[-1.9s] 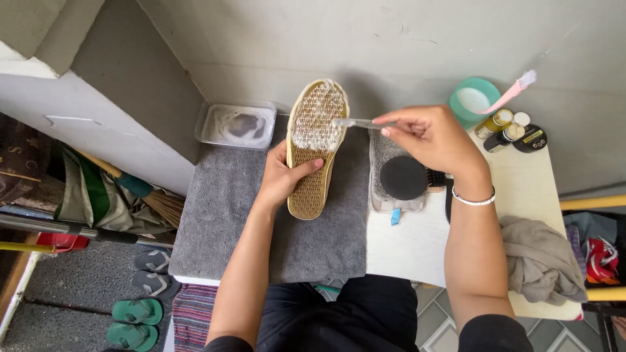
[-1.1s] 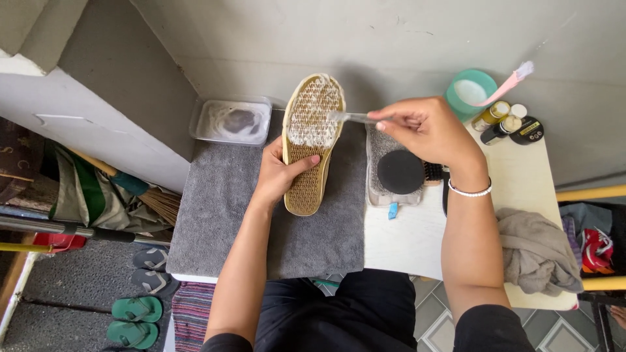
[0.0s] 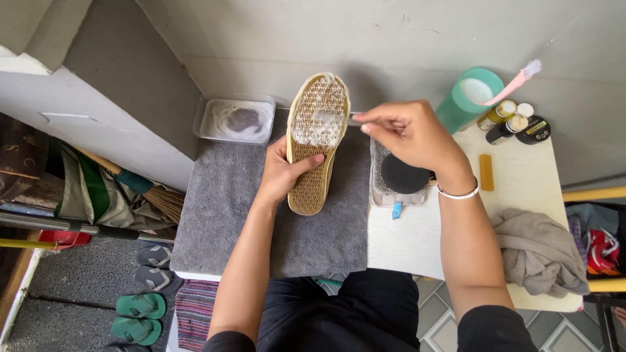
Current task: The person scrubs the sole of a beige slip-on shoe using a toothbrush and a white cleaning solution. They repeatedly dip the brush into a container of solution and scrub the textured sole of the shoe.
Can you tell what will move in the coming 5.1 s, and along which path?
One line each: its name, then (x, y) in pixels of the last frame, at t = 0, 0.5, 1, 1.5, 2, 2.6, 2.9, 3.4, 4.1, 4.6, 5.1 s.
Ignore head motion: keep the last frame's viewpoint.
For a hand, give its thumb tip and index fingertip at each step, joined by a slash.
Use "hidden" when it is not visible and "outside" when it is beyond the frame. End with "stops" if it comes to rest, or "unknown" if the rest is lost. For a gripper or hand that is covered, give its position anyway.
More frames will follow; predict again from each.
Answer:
clear gray toothbrush: (349, 117) (338, 116) (327, 143) (331, 120) (334, 133) (330, 128) (338, 105) (330, 117) (339, 126) (356, 121) (349, 117)
right hand: (364, 129)/(352, 125) (354, 124)/(344, 121) (342, 142)/(331, 141) (346, 129)/(335, 126) (349, 139)/(341, 138) (348, 131)/(338, 130) (355, 113)/(344, 109) (347, 125)/(333, 119) (359, 136)/(349, 136) (370, 132)/(363, 130) (364, 126)/(355, 125)

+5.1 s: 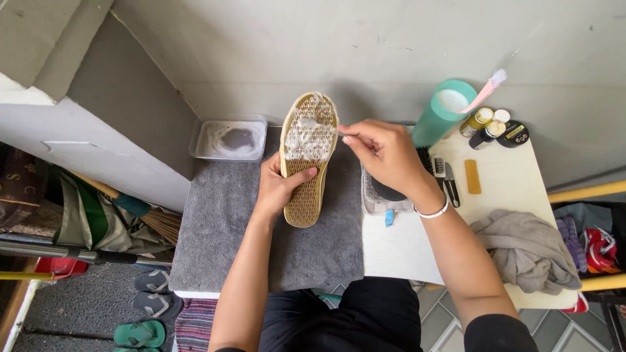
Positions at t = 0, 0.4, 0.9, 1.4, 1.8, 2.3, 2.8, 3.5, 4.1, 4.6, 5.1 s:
clear gray toothbrush: (334, 129) (339, 130) (347, 142) (356, 129) (354, 123) (347, 133) (342, 119) (329, 116) (326, 111) (313, 138) (308, 155)
right hand: (348, 136)/(340, 137) (356, 137)/(348, 135) (363, 148)/(355, 147) (373, 138)/(363, 136) (373, 133)/(364, 130) (360, 140)/(352, 139) (357, 128)/(352, 127) (341, 127)/(335, 126) (340, 124)/(332, 122) (329, 145)/(319, 144) (323, 164)/(317, 162)

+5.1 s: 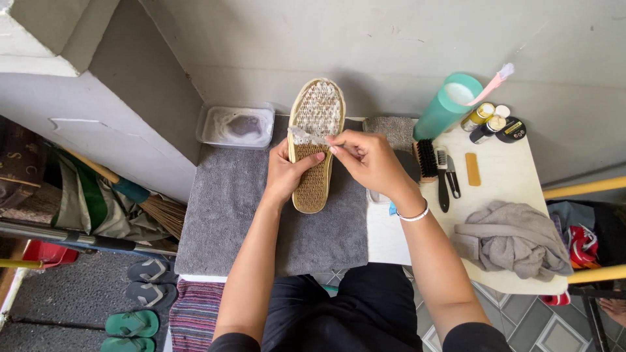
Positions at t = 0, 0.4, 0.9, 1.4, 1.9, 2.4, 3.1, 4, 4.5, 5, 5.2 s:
beige slip-on shoe: (315, 144) (313, 143) (316, 143) (314, 142) (311, 141) (313, 144) (311, 142) (338, 171) (346, 183) stops
clear gray toothbrush: (321, 141) (322, 144) (337, 134) (339, 150) (347, 147) (343, 145) (334, 146) (365, 166) (387, 165) (377, 188) (378, 190)
left hand: (328, 153)/(316, 143) (328, 152)/(315, 143) (328, 153)/(316, 144) (325, 153)/(313, 139) (323, 150)/(311, 139) (325, 153)/(312, 141) (323, 151)/(311, 139) (349, 182)/(338, 165) (357, 198)/(346, 177) (356, 197)/(343, 181) (360, 200)/(347, 183)
right hand: (336, 149)/(329, 148) (337, 153)/(332, 153) (350, 147)/(342, 142) (345, 162)/(341, 157) (357, 160)/(352, 154) (351, 158)/(347, 153) (344, 160)/(340, 156) (374, 181)/(368, 175) (396, 182)/(391, 176) (384, 202)/(380, 193) (388, 209)/(380, 199)

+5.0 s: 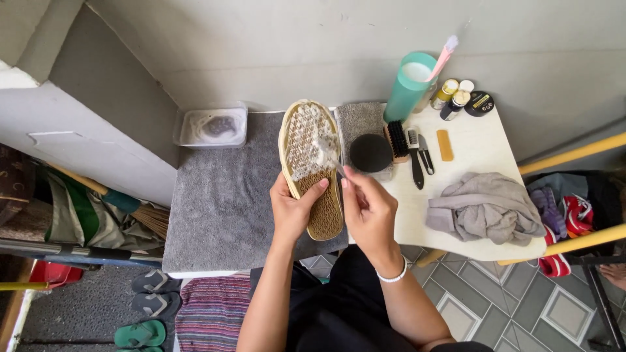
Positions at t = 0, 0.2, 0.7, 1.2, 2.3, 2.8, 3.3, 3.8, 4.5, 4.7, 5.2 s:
beige slip-on shoe: (313, 168) (314, 171) (347, 170) (358, 172) (327, 181) (323, 177) (325, 177) (323, 176) (322, 177) (319, 175) (318, 174)
clear gray toothbrush: (338, 167) (339, 169) (385, 169) (408, 159) (350, 152) (337, 154) (348, 140) (341, 158) (340, 154) (323, 181) (325, 186)
left hand: (325, 180)/(312, 166) (328, 182)/(315, 168) (361, 182)/(346, 168) (372, 186)/(357, 168) (342, 196)/(326, 179) (336, 191)/(322, 176) (337, 192)/(324, 175) (337, 191)/(322, 175) (337, 191)/(323, 175) (335, 192)/(320, 176) (332, 192)/(317, 179)
right hand: (347, 180)/(342, 171) (351, 187)/(342, 177) (395, 185)/(389, 178) (417, 174)/(412, 167) (363, 168)/(356, 164) (349, 164)/(341, 162) (365, 153)/(353, 149) (354, 166)/(344, 162) (352, 169)/(342, 164) (335, 190)/(329, 186) (337, 199)/(331, 202)

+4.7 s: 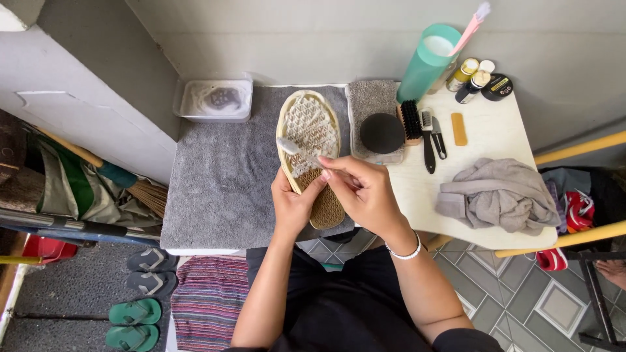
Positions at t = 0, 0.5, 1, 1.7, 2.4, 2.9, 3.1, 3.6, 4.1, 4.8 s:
clear gray toothbrush: (313, 161) (315, 168) (330, 167) (329, 177) (325, 178) (329, 172) (311, 181) (321, 165) (340, 146) (320, 149)
left hand: (327, 175)/(311, 158) (324, 175)/(309, 160) (328, 177)/(308, 156) (330, 181)/(305, 155) (330, 181)/(301, 154) (327, 180)/(299, 152) (332, 181)/(301, 152) (326, 180)/(296, 149) (329, 178)/(305, 153) (328, 177)/(305, 156)
right hand: (326, 171)/(319, 167) (328, 181)/(321, 184) (339, 182)/(334, 177) (336, 197)/(332, 188) (332, 197)/(327, 189) (336, 189)/(329, 184) (320, 196)/(316, 187) (330, 181)/(325, 176) (347, 164)/(342, 157) (328, 166)/(321, 162)

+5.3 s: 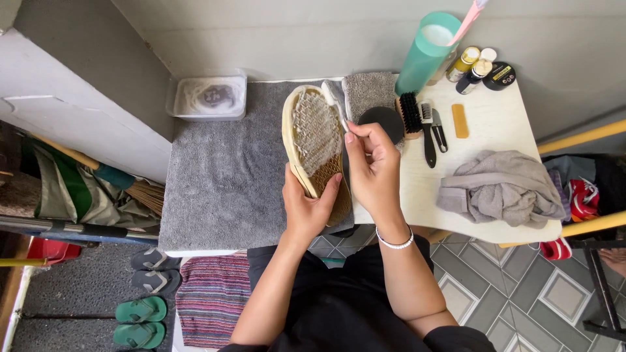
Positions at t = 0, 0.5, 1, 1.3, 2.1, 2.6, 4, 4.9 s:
beige slip-on shoe: (316, 153) (319, 154) (316, 153) (318, 153) (331, 155) (334, 156) (340, 156) (342, 155)
clear gray toothbrush: (341, 116) (332, 113) (342, 107) (351, 100) (356, 101) (352, 127) (371, 100) (369, 153)
left hand: (332, 175)/(308, 157) (335, 175)/(315, 161) (330, 172)/(309, 153) (332, 175)/(310, 157) (342, 184)/(320, 163) (348, 183)/(324, 162) (351, 188)/(327, 165) (352, 186)/(330, 161)
right hand: (353, 136)/(347, 133) (346, 132)/(339, 127) (354, 123)/(347, 115) (364, 113)/(356, 105) (383, 110)/(371, 114) (369, 132)/(365, 138) (390, 101)/(389, 116) (385, 153)/(390, 167)

